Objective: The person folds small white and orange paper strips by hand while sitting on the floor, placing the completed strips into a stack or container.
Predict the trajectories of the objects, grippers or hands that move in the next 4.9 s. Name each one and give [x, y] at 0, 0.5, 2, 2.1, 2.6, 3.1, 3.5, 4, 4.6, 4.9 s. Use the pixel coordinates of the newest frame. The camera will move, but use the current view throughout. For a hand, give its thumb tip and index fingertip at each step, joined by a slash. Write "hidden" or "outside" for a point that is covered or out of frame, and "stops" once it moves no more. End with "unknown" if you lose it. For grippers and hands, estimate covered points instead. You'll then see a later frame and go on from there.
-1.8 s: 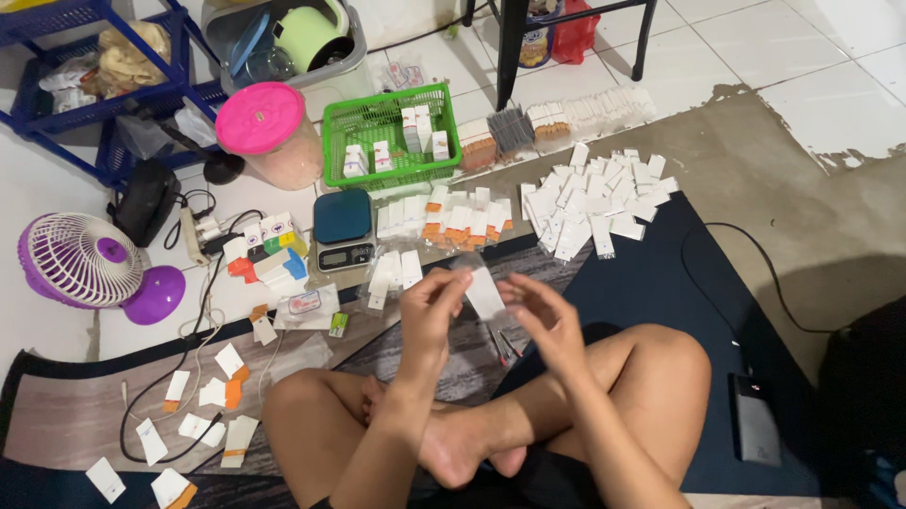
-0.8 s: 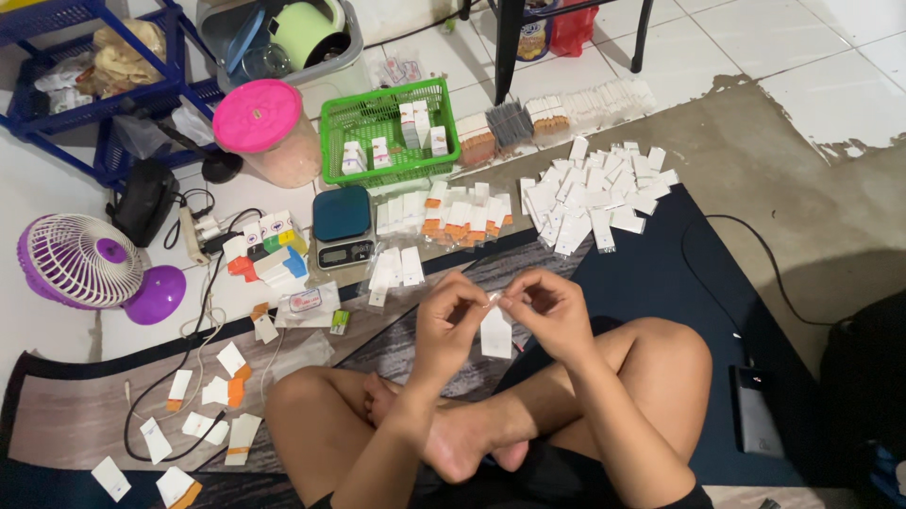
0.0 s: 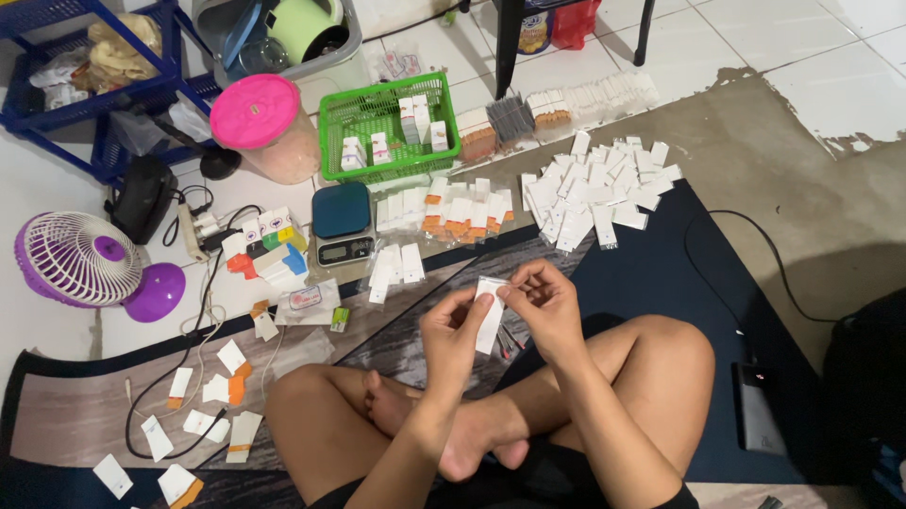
white paper strips in clear plastic sleeve: [488, 315] [474, 306] [509, 326] [509, 329] [529, 238] [531, 216] stops
white paper strips in clear plastic sleeve: [379, 281] [379, 281] [379, 281] [379, 281] [379, 281] [379, 281] [375, 275] [379, 281] [458, 285] [460, 287]
red and silver stapler: [505, 341] [502, 337] [538, 305] [548, 301] [583, 297] [502, 319] [499, 335] stops
left hand: [491, 295]/[487, 291] [474, 288]/[471, 286] [514, 337]/[514, 321] [511, 340]/[506, 330] [547, 257]/[522, 235] [389, 292]/[373, 282] [383, 294]/[376, 293] [401, 269]/[394, 270] [441, 279]/[438, 278] [440, 283]/[442, 283]
right hand: [502, 289]/[518, 284] [477, 329]/[503, 320] [573, 257]/[553, 284] [580, 258]/[563, 281] [612, 266]/[594, 284] [498, 334]/[502, 316] [502, 322]/[502, 310] [490, 305]/[487, 295] [490, 279]/[489, 274] [492, 279]/[491, 272]

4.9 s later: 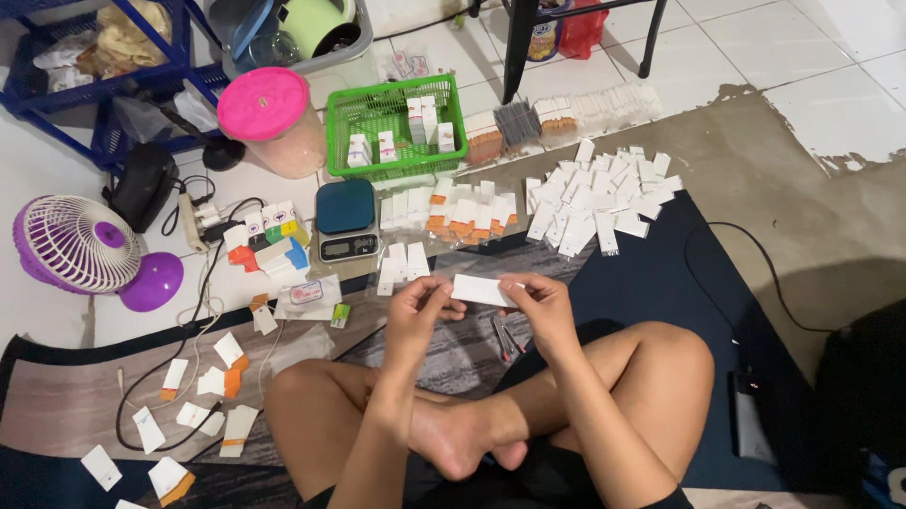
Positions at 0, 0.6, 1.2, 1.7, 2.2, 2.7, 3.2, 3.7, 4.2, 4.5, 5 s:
white paper strips in clear plastic sleeve: [483, 290] [489, 305] [495, 324] [492, 315] [482, 291] [483, 288] [483, 293] [491, 315] [501, 344] [499, 337] [497, 317]
left hand: [449, 286]/[452, 286] [480, 300]/[475, 291] [477, 318]/[484, 313] [483, 318]/[484, 308] [492, 297]/[486, 318] [474, 285]/[475, 288] [456, 281]/[455, 279] [495, 305]/[491, 296] [496, 312]/[494, 314] [491, 303]/[480, 293] [502, 298]/[499, 298]
right hand: [501, 284]/[501, 277] [503, 292]/[503, 287] [526, 318]/[516, 313] [512, 322]/[512, 315] [501, 304]/[496, 297] [496, 307]/[496, 295] [496, 312]/[494, 300] [495, 308]/[494, 295] [504, 308]/[507, 312] [506, 307]/[514, 292] [507, 293]/[522, 282]

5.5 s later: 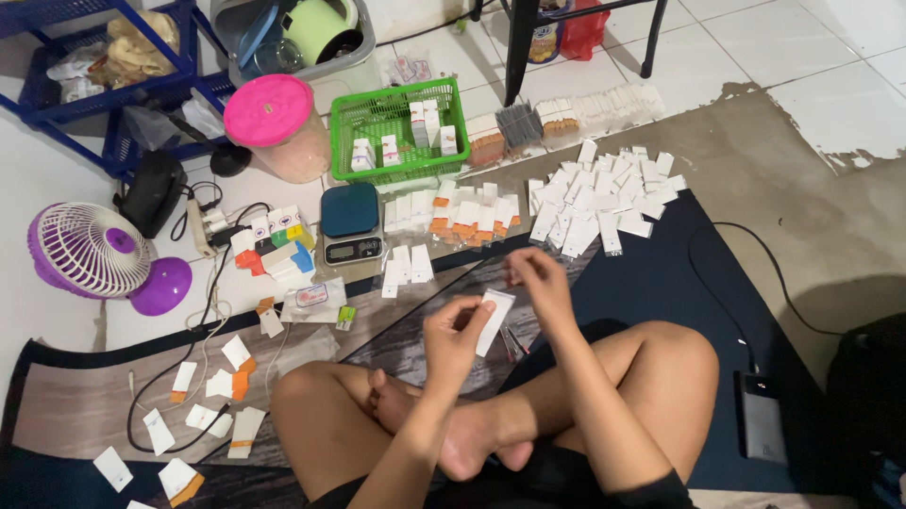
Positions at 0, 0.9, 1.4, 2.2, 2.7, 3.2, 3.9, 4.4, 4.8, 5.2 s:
white paper strips in clear plastic sleeve: [491, 321] [501, 339] [520, 346] [500, 331] [553, 225] [548, 219] stops
white paper strips in clear plastic sleeve: [391, 279] [391, 279] [391, 279] [391, 279] [391, 279] [397, 266] [406, 253] [493, 285] [506, 288] [510, 289]
red and silver stapler: [512, 344] [559, 311] [568, 320] [600, 301] [589, 297] [522, 320] [526, 329] stops
left hand: [494, 304]/[489, 302] [518, 320]/[514, 321] [537, 326]/[533, 327] [500, 341]/[494, 332] [555, 240]/[526, 212] [409, 291]/[389, 282] [425, 252]/[415, 252] [517, 276]/[506, 265] [478, 276]/[477, 278] [471, 277]/[471, 282]
right hand: [509, 256]/[504, 260] [590, 270]/[571, 290] [592, 277]/[578, 294] [621, 268]/[604, 265] [606, 273]/[589, 277] [517, 339]/[520, 314] [517, 309]/[511, 296] [510, 281]/[511, 272] [526, 276]/[527, 269] [514, 275]/[516, 269]

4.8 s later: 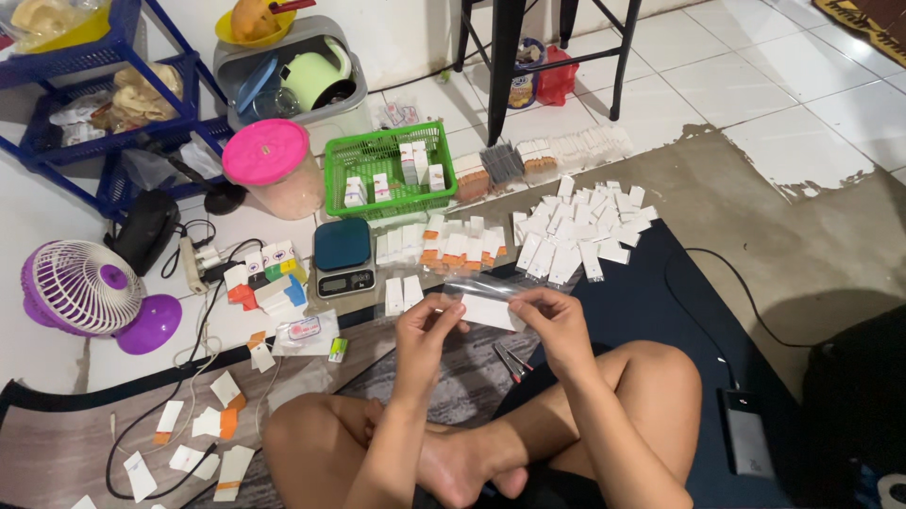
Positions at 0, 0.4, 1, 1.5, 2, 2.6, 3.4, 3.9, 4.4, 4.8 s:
white paper strips in clear plastic sleeve: [487, 311] [491, 311] [493, 321] [498, 334] [488, 304] [478, 304] [480, 303] [484, 307] [507, 330] [510, 334]
left hand: [463, 306]/[462, 307] [456, 307]/[456, 311] [475, 315]/[478, 306] [474, 341]/[485, 342] [482, 317]/[468, 291] [500, 313]/[496, 325] [448, 294]/[449, 293] [452, 299]/[453, 299] [503, 326]/[499, 319] [499, 322]/[500, 316]
right hand: [509, 305]/[509, 298] [496, 304]/[498, 298] [518, 319]/[503, 310] [527, 343]/[511, 344] [508, 322]/[508, 306] [494, 321]/[493, 324] [502, 320]/[498, 314] [503, 323]/[500, 317] [503, 329]/[504, 299] [502, 321]/[505, 313]

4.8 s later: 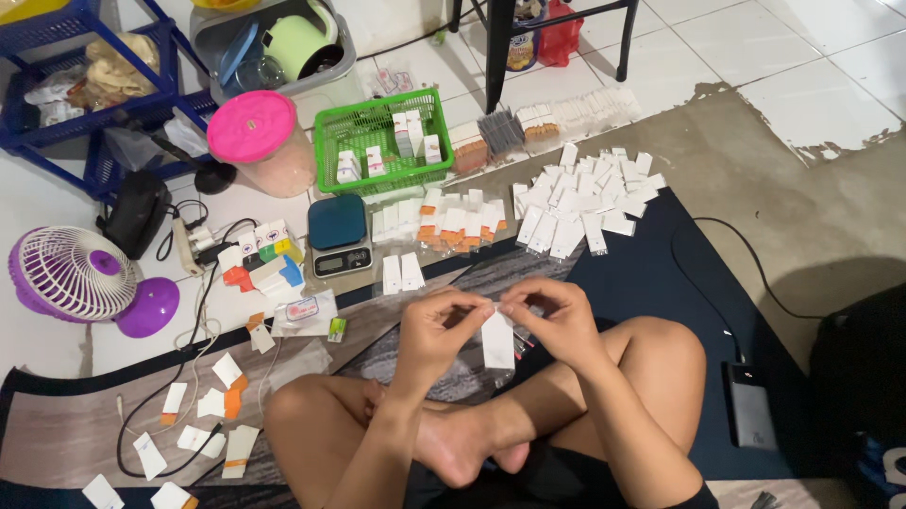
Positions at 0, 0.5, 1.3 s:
white paper strips in clear plastic sleeve: [498, 341] [495, 347] [475, 332]
left hand: [495, 311]/[495, 305] [484, 319]/[488, 323] [478, 310]/[474, 311]

